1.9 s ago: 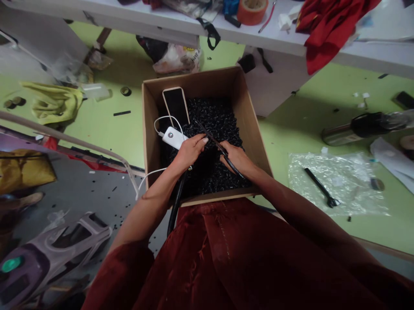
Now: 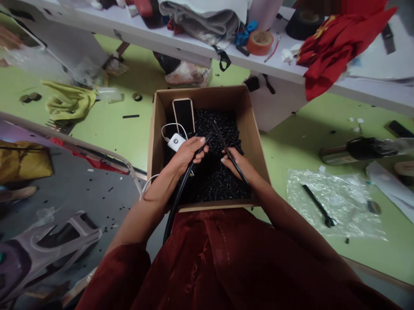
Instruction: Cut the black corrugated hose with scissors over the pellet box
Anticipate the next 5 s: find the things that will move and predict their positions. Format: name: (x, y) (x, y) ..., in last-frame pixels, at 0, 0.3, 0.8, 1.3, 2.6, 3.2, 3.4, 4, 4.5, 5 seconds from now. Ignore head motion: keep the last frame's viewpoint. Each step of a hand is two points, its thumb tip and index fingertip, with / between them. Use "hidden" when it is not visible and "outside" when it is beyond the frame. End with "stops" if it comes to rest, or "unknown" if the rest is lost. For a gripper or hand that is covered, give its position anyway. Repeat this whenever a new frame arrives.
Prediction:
left hand: (208, 138)/(204, 144) (208, 138)/(204, 143) (211, 142)/(208, 148) (211, 144)/(209, 148) (210, 144)/(210, 147) (210, 149)/(213, 149) (211, 147)/(214, 140) (210, 145)/(211, 145) (209, 139)/(215, 141) (205, 143)/(206, 149)
right hand: (223, 160)/(222, 153) (218, 164)/(219, 155) (217, 167)/(218, 155) (221, 164)/(220, 158) (227, 165)/(220, 160) (229, 159)/(225, 156) (230, 157)/(227, 154) (224, 161)/(221, 155) (225, 161)/(223, 156) (230, 157)/(226, 151)

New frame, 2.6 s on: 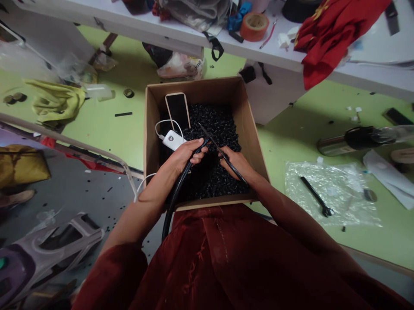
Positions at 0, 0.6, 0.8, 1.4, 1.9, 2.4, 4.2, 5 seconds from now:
black-handled scissors: (221, 152) (228, 148) (229, 146) (220, 150) (223, 150) (226, 147) (221, 150) (221, 150)
black corrugated hose: (177, 189) (180, 188) (183, 185) (184, 186) (183, 182) (180, 186) stops
left hand: (206, 140)/(206, 144) (206, 146)/(209, 145) (206, 143)/(209, 136) (206, 141)/(206, 141) (204, 135)/(211, 136) (201, 139)/(202, 145) (206, 142)/(208, 135) (208, 147)/(211, 144)
right hand: (224, 161)/(217, 156) (226, 155)/(222, 152) (227, 153)/(224, 150) (221, 157)/(218, 151) (222, 157)/(220, 152) (227, 153)/(223, 147) (216, 161)/(216, 149) (218, 159)/(216, 153)

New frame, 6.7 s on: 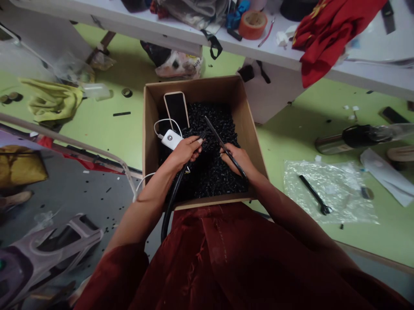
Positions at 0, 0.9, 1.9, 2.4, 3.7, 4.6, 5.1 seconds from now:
left hand: (203, 140)/(204, 144) (203, 138)/(206, 131) (204, 139)/(207, 126) (206, 143)/(210, 132) (206, 142)/(205, 148) (201, 134)/(206, 142) (202, 132)/(210, 137)
right hand: (224, 155)/(220, 153) (221, 152)/(221, 146) (219, 151)/(217, 143) (215, 159)/(215, 145) (224, 159)/(218, 153) (220, 156)/(216, 150) (223, 152)/(222, 145)

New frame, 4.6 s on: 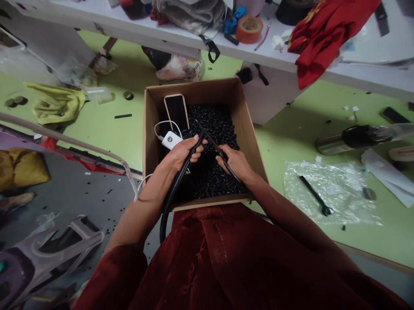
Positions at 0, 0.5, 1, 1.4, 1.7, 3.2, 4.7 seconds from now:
black-handled scissors: (219, 151) (227, 147) (225, 147) (226, 146) (225, 147) stops
left hand: (200, 135)/(206, 143) (201, 133)/(209, 139) (203, 143)/(206, 137) (205, 144)/(209, 137) (204, 143)/(208, 133) (203, 150)/(209, 140) (202, 140)/(206, 145)

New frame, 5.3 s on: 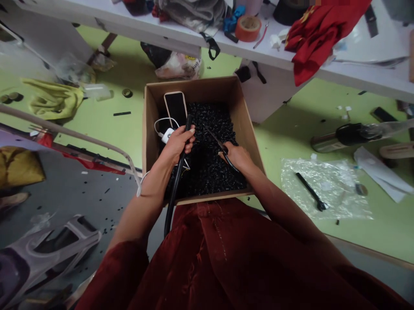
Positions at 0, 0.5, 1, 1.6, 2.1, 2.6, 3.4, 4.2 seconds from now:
black-handled scissors: (222, 147) (227, 146) (231, 145) (254, 158) (255, 159) (252, 159) (250, 157) (249, 157)
black corrugated hose: (177, 177) (177, 175) (181, 184) (205, 198) (205, 198) (199, 192) (189, 188) (191, 189)
left hand: (196, 130)/(196, 129) (195, 132)/(195, 131) (201, 142)/(200, 144) (220, 136)/(216, 133) (226, 172)/(224, 169) (223, 164)/(221, 160) (208, 142)/(205, 141) (210, 148)/(210, 146)
right hand: (221, 153)/(225, 148) (222, 149)/(226, 144) (226, 154)/(224, 152) (247, 167)/(243, 162) (248, 169)/(243, 163) (244, 166)/(242, 162) stops

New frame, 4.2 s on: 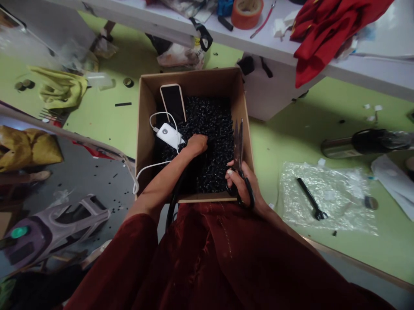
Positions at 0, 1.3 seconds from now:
black-handled scissors: (237, 162) (224, 160)
black corrugated hose: (177, 188) (184, 173)
left hand: (205, 146)/(206, 144) (206, 137)/(205, 138)
right hand: (229, 171)/(228, 165) (216, 171)/(220, 159)

